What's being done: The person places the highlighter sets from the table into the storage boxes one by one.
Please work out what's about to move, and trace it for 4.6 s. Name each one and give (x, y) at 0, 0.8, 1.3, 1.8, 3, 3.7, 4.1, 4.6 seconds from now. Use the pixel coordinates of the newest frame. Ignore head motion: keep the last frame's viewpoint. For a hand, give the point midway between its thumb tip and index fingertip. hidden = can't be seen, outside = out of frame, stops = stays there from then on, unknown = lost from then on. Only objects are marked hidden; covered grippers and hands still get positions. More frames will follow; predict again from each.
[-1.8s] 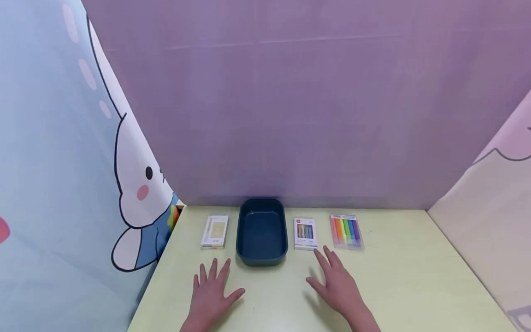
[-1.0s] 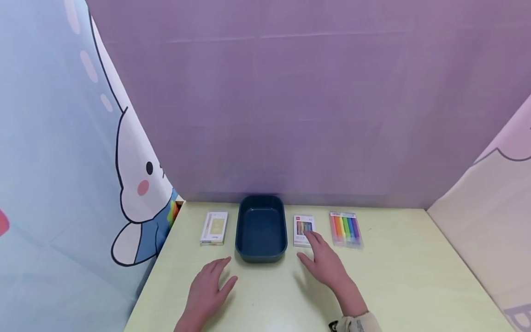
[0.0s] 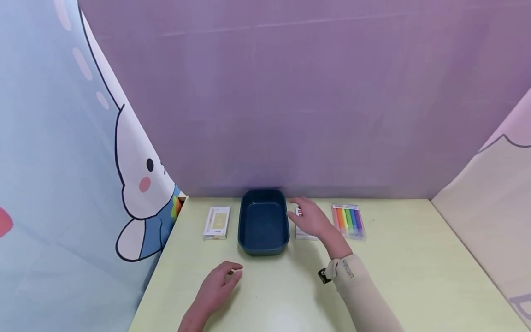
left hand: (241, 271) (258, 279) (260, 283) (260, 284) (235, 264) (219, 245) (216, 237) (213, 225)

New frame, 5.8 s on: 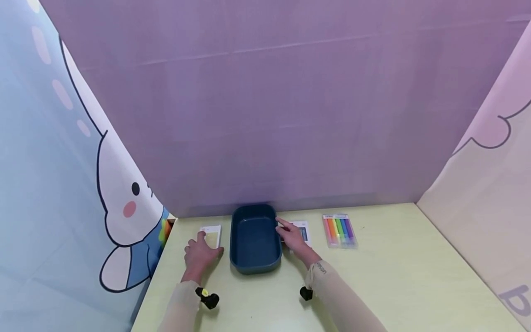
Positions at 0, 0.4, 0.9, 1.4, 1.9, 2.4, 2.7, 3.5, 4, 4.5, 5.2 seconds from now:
white box with yellow label: (209, 241) (209, 241) (208, 239) (209, 230) (220, 223) (230, 219) (237, 219) (247, 220) (249, 222) (250, 224) (254, 234)
left hand: (211, 242) (209, 241) (205, 242) (207, 234) (219, 227) (229, 222) (236, 224) (247, 224) (249, 226) (250, 227) (250, 221)

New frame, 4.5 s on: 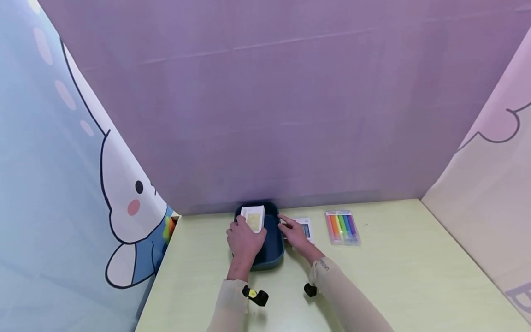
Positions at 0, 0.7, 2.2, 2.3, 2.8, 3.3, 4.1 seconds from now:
white box with yellow label: (252, 221) (256, 231) stops
left hand: (252, 224) (252, 219) (231, 222) (231, 222) (231, 226) stops

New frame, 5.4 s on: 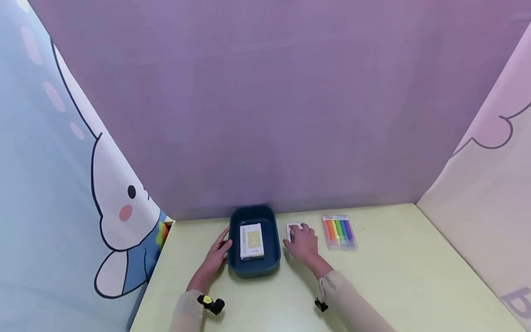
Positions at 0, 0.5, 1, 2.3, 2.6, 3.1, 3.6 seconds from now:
white box with multicolored pens pictured: (297, 237) (297, 237) (297, 237) (295, 227) (291, 222) (284, 220) (275, 218)
right hand: (285, 234) (291, 235) (294, 237) (292, 227) (288, 223) (281, 223) (272, 224)

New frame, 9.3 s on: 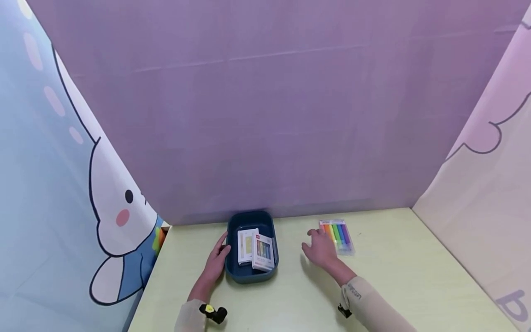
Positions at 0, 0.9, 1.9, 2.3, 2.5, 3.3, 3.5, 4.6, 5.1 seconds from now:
clear pack of rainbow highlighters: (337, 236) (337, 236) (335, 235) (336, 236) (335, 235) (324, 228) (320, 225) (299, 215) (287, 216)
right hand: (304, 239) (323, 238) (331, 236) (333, 235) (333, 235) (322, 227) (318, 224) (298, 217) (286, 218)

